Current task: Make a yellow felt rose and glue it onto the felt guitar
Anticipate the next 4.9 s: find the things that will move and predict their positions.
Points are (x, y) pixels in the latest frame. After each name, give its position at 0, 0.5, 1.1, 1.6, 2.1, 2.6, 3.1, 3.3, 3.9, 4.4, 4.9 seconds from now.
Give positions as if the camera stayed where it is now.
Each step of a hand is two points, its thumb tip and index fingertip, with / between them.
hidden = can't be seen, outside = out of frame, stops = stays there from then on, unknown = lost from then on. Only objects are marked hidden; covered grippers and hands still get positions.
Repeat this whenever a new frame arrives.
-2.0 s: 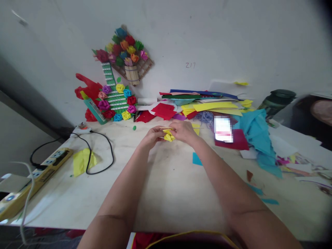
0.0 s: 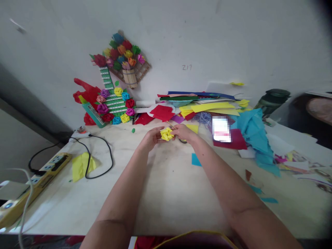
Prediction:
thin wooden stick: (175, 129) (174, 131) (174, 134) (179, 153) stops
stack of colored felt sheets: (197, 97) (197, 97) (197, 97) (197, 97) (197, 97) (197, 97) (191, 93) (190, 92) (186, 96) (184, 100) (185, 98)
left hand: (161, 129)/(165, 127) (158, 130)/(160, 128) (157, 130)/(158, 128) (160, 132)/(162, 128) (158, 131)/(158, 127) (162, 131)/(160, 127) (160, 131)/(157, 126) (158, 129)/(156, 125) (162, 123)/(157, 120) (169, 119)/(165, 117) (171, 117)/(166, 113)
right hand: (171, 134)/(170, 132) (171, 125)/(170, 129) (174, 134)/(171, 129) (170, 135)/(166, 126) (179, 116)/(178, 114) (186, 100)/(184, 104) (182, 100)/(182, 101) (183, 101)/(182, 101) (179, 110)/(177, 109) (178, 117)/(178, 115) (186, 114)/(193, 107)

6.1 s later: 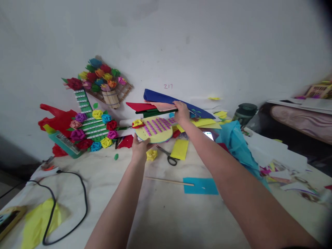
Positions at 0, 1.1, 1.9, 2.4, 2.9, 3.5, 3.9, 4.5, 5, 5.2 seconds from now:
yellow felt guitar with pink stripes: (156, 129) (126, 132) (120, 128) (133, 130) (144, 137) (152, 140) (158, 145) (144, 153) (129, 144) (132, 146)
stack of colored felt sheets: (169, 105) (180, 80) (195, 117) stops
left hand: (150, 139)/(140, 129) (115, 149)/(112, 142) (113, 146)/(106, 138) (128, 146)/(119, 138) (144, 152)/(129, 146) (152, 164)/(139, 156) (127, 160)/(132, 154) (126, 164)/(126, 156) (115, 161)/(114, 158) (117, 161)/(116, 158)
right hand: (179, 111)/(172, 103) (195, 89)/(192, 80) (184, 122)/(182, 120) (182, 123)/(181, 118) unknown

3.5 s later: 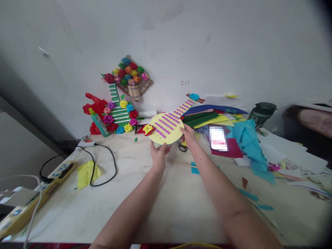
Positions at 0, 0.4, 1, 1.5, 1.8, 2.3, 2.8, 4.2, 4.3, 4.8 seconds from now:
yellow felt guitar with pink stripes: (167, 127) (172, 132) (161, 136) (149, 128) (151, 130) (146, 129) (148, 130) (143, 129) stops
left hand: (166, 144)/(155, 138) (147, 140)/(150, 137) (146, 142)/(146, 137) (138, 139)/(137, 137) (139, 139)/(138, 137) (135, 140)/(135, 138) (137, 140)/(137, 138) (133, 140)/(133, 137) stops
right hand: (181, 128)/(180, 124) (188, 129)/(185, 125) (182, 128)/(179, 129) (186, 138)/(184, 138) (179, 141)/(178, 141) (168, 144)/(169, 135) (161, 145)/(163, 135) (156, 146)/(157, 133) (158, 147)/(158, 133) (151, 144)/(157, 135)

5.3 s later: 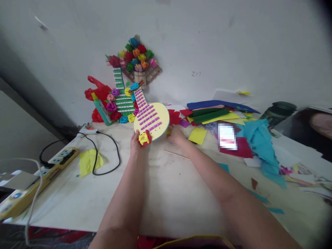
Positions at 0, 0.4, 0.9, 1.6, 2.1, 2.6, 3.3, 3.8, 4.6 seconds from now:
yellow felt rose: (168, 131) (168, 131) (168, 131) (168, 131) (180, 132) (189, 132) (197, 131) (199, 133) (199, 133)
yellow felt guitar with pink stripes: (151, 120) (156, 123) (157, 124) (156, 123) (154, 122) (156, 123) (160, 127) (162, 129) (165, 129)
thin wooden stick: (179, 155) (179, 155) (188, 160) (218, 158) (231, 164) stops
blue felt rectangle: (223, 168) (223, 168) (223, 168) (235, 168) (242, 169) stops
small yellow felt rectangle: (198, 136) (198, 136) (198, 136) (198, 136) (198, 136) (198, 136) (214, 136) (210, 140) (210, 140)
left hand: (139, 130)/(139, 128) (143, 130)/(143, 128) (146, 131)/(146, 129) (145, 131)/(145, 128) (143, 131)/(142, 128) (145, 131)/(145, 128) (148, 131)/(147, 129) (151, 131)/(150, 128) (144, 129)/(147, 130)
right hand: (168, 135)/(167, 128) (171, 135)/(175, 128) (181, 158)/(182, 157) (211, 153)/(212, 153) (171, 137)/(176, 124) (172, 136)/(172, 128) (194, 134)/(195, 127) (183, 125)/(181, 128) (182, 133)/(181, 132)

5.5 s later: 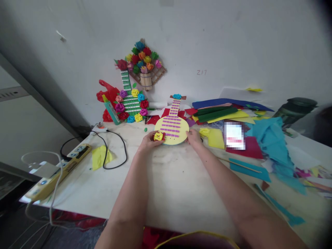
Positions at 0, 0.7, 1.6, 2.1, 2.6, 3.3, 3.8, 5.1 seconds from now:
white hot glue gun: (100, 128) (100, 128) (100, 128) (100, 128) (100, 128) (103, 128) (90, 118) (191, 122)
left hand: (163, 142)/(159, 132) (161, 139)/(158, 131) (133, 133)/(137, 132) (102, 140)/(106, 138) (89, 151)/(93, 149) (94, 148)/(97, 146) (94, 145)/(97, 143) (151, 131)/(152, 131)
right hand: (186, 132)/(185, 131) (186, 132)/(185, 131) (186, 129)/(186, 131) (157, 137)/(157, 136) (117, 137)/(118, 136) (102, 131)/(103, 131) (91, 121)/(92, 117) (184, 131)/(188, 136)

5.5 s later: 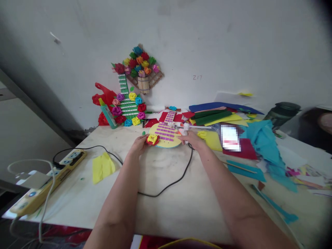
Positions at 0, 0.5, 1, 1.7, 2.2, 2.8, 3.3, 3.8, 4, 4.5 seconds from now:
yellow felt guitar with pink stripes: (165, 133) (166, 133) (162, 134) (159, 137) stops
white hot glue gun: (184, 128) (185, 128) (182, 129) (189, 123) (192, 122) (188, 125) stops
left hand: (149, 136)/(151, 134) (150, 138)/(152, 133) (149, 134)/(147, 133) (143, 136)/(142, 133) (144, 137)/(145, 133) stops
right hand: (178, 137)/(180, 138) (179, 137)/(180, 137) (177, 136)/(181, 141) (184, 130)/(187, 134) (188, 129)/(194, 136) (184, 132)/(191, 135) (185, 133)/(190, 135) (185, 132)/(193, 136) (186, 132)/(192, 136) (183, 132)/(189, 136)

